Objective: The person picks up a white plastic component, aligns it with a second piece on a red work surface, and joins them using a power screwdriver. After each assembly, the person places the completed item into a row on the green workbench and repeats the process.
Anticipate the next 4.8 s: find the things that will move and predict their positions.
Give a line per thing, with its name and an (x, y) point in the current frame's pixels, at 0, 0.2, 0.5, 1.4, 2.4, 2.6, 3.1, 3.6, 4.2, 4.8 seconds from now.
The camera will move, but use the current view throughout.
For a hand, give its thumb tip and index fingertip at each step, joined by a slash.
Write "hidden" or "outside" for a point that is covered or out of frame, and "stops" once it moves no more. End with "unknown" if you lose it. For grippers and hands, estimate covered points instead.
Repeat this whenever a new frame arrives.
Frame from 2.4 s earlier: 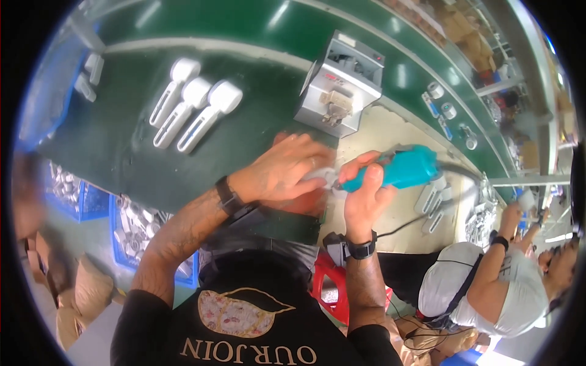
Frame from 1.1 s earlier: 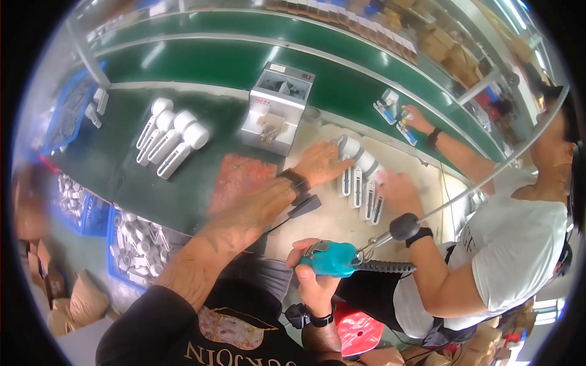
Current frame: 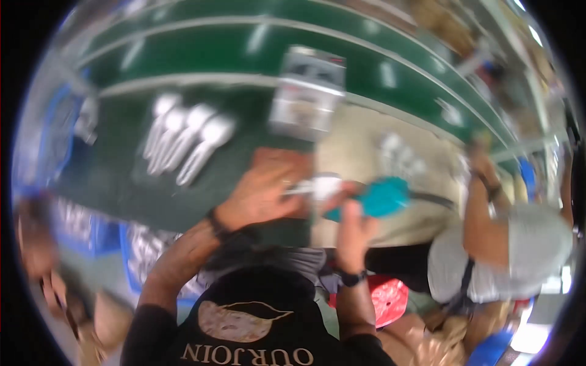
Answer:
teal power screwdriver: (375, 200) (373, 190) (350, 169) (341, 167) (355, 151) (344, 108) (322, 90) (346, 139) (340, 140) (324, 85)
white plastic handheld device: (309, 188) (284, 191) (275, 195) (274, 194) (278, 186) (282, 179) (275, 178) (279, 178) (279, 177) (271, 180)
left hand: (296, 193)/(302, 175) (289, 199)/(288, 183) (290, 202)/(289, 186) (289, 202)/(289, 183) (291, 195)/(288, 180) (289, 187)/(286, 169) (291, 190)/(290, 170) (291, 189)/(288, 171) (292, 189)/(285, 173) (285, 185)/(285, 172)
right hand: (344, 199)/(337, 188) (371, 187)/(344, 165) (344, 174)/(321, 146) (333, 171)/(312, 149) (359, 150)/(325, 122) (332, 100)/(318, 90) (300, 86)/(294, 89) (326, 136)/(320, 126) (321, 139)/(315, 142) (302, 81)/(298, 80)

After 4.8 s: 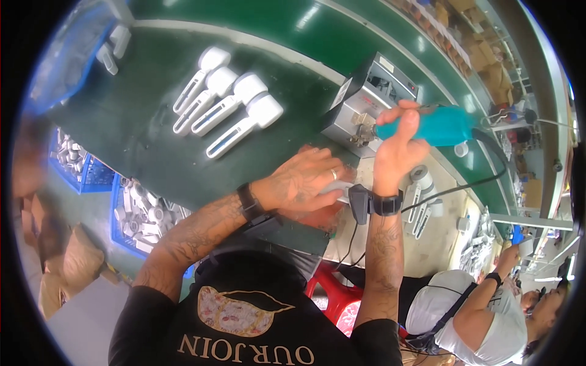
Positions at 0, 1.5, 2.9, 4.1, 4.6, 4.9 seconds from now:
teal power screwdriver: (427, 127) (412, 202) (404, 276) (440, 202) (420, 127) (428, 170)
white plastic handheld device: (339, 189) (341, 189) (244, 109) stops
white plastic handheld device: (417, 188) (417, 188) (425, 193) (353, 195) (342, 189) (349, 193)
left hand: (338, 193)/(342, 180) (335, 194)/(340, 178) (421, 202)/(410, 187) (342, 196)/(347, 178) stops
right hand: (413, 113)/(401, 105) (396, 196)/(385, 186) (389, 288)/(380, 254) (441, 198)/(419, 169) (407, 113)/(393, 107) (415, 156)/(399, 143)

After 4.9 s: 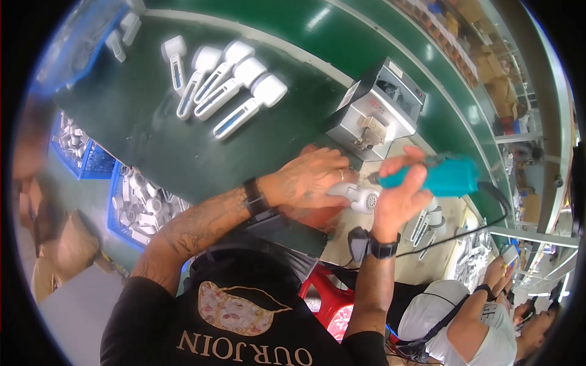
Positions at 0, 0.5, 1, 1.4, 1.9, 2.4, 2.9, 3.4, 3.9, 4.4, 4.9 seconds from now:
teal power screwdriver: (430, 177) (419, 188) (417, 183) (431, 138) (428, 171) (418, 205) (411, 204) (423, 255) (415, 280) (411, 288) (413, 252)
white plastic handheld device: (351, 195) (346, 193) (347, 193) (343, 190) (348, 192) (346, 193) (343, 191) (336, 222) (263, 117) stops
white plastic handheld device: (423, 220) (423, 220) (423, 220) (423, 220) (423, 220) (423, 220) (423, 220) (423, 220) (423, 220) (418, 199) (358, 211)
left hand: (342, 203)/(351, 181) (343, 202)/(351, 179) (344, 201)/(350, 177) (342, 199)/(350, 179) (340, 193)/(349, 179) (340, 194)/(346, 182) (340, 195)/(345, 180) (321, 224)/(332, 213) (379, 188)/(378, 174) (419, 210)/(409, 193) (339, 207)/(353, 197)
right hand: (418, 161)/(403, 148) (409, 180)/(396, 165) (405, 174)/(389, 169) (423, 123)/(410, 115) (421, 159)/(405, 148) (408, 202)/(397, 181) (398, 199)/(387, 188) (430, 265)/(410, 227) (406, 288)/(395, 256) (402, 293)/(391, 263) (406, 252)/(396, 225)

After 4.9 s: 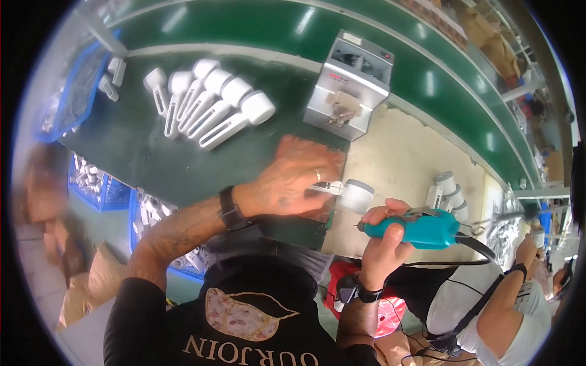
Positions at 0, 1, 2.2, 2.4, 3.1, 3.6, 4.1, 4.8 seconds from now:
teal power screwdriver: (412, 229) (397, 187) (395, 185) (398, 190) (394, 187) (411, 112) (383, 84) (392, 146)
white plastic handheld device: (340, 191) (318, 193) (319, 196) (320, 196) (318, 193) (331, 174) (319, 172) (323, 174)
left hand: (325, 193)/(336, 179) (324, 199)/(322, 179) (321, 200)/(312, 187) (322, 200)/(311, 187) (323, 199)/(324, 182) (327, 184)/(333, 162) (327, 186)/(331, 163) (327, 187)/(328, 164)
right hand: (398, 229)/(390, 201) (386, 187)/(370, 154) (381, 183)/(365, 151) (378, 187)/(365, 153) (377, 186)/(363, 153) (403, 96)/(383, 88) (364, 76)/(353, 79) (374, 138)/(367, 134)

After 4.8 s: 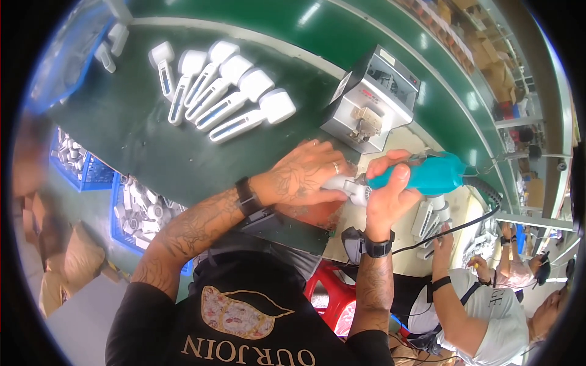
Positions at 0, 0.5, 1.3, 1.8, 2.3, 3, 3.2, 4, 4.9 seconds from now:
teal power screwdriver: (417, 175) (416, 172) (428, 145) (422, 197) (415, 195) (429, 257) (419, 255) (416, 263) (409, 215)
white plastic handheld device: (344, 187) (345, 186) (348, 186) (345, 184) (345, 183) (281, 135) (276, 132) hidden hidden
white plastic handheld device: hidden hidden hidden hidden hidden (386, 173) (386, 173) (394, 167) (358, 184)
left hand: (341, 197)/(344, 174) (343, 195)/(345, 172) (338, 189)/(346, 171) (337, 189)/(344, 173) (338, 188)/(346, 172) (273, 152)/(282, 131) (282, 143)/(291, 116) (382, 183)/(385, 161) (337, 193)/(355, 174)
right hand: (406, 167)/(392, 156) (403, 160)/(388, 156) (416, 135)/(399, 127) (412, 193)/(397, 171) (401, 188)/(385, 180) (440, 268)/(420, 232) (421, 266)/(403, 228) (407, 273)/(398, 234) (395, 214)/(389, 192)

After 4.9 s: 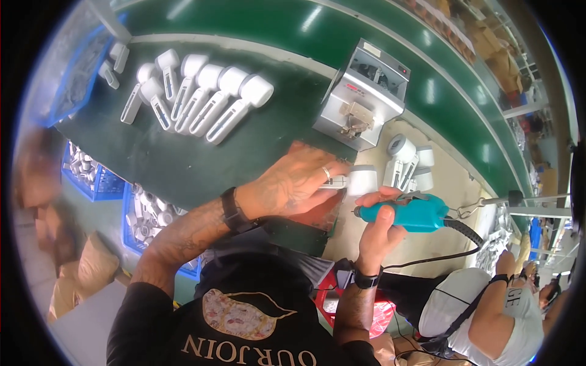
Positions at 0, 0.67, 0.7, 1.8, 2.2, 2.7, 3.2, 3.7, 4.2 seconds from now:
teal power screwdriver: (405, 212) (419, 110) (416, 108) (413, 173) (410, 172) (417, 107) (427, 175) (410, 193) (407, 198)
white plastic handheld device: (345, 181) (331, 188) (330, 186) (336, 187) (335, 187) (329, 185) (340, 191) stops
right hand: (387, 211)/(384, 189) (408, 96)/(396, 90) (402, 93)/(392, 89) (397, 165)/(386, 153) (396, 165)/(382, 161) (401, 92)/(389, 91) (415, 156)/(398, 143) (397, 188)/(385, 169) (385, 189)/(376, 179)

